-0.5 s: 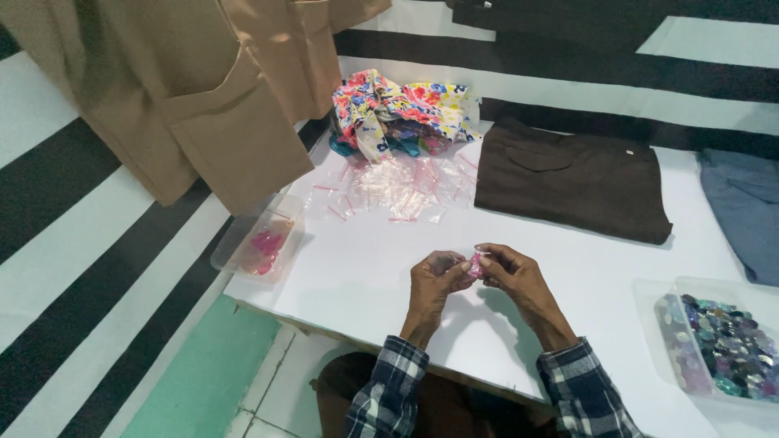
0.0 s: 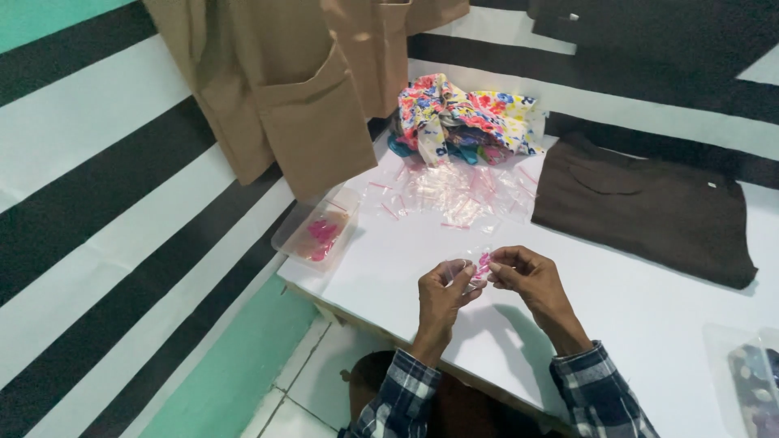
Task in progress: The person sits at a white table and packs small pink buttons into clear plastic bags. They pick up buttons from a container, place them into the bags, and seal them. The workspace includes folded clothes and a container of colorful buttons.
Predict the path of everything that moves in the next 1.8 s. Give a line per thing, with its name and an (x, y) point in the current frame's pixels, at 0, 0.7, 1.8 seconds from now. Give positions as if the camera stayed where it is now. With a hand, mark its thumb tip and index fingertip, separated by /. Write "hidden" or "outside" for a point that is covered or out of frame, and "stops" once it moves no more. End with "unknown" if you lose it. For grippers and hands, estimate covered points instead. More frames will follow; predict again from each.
small clear bag of pink buttons: (478, 270) (350, 235) (328, 238)
left hand: (476, 267)/(472, 264) (337, 252)/(322, 243) (335, 263)/(336, 266)
right hand: (487, 267)/(489, 254) (363, 228)/(367, 218) (342, 242)/(338, 234)

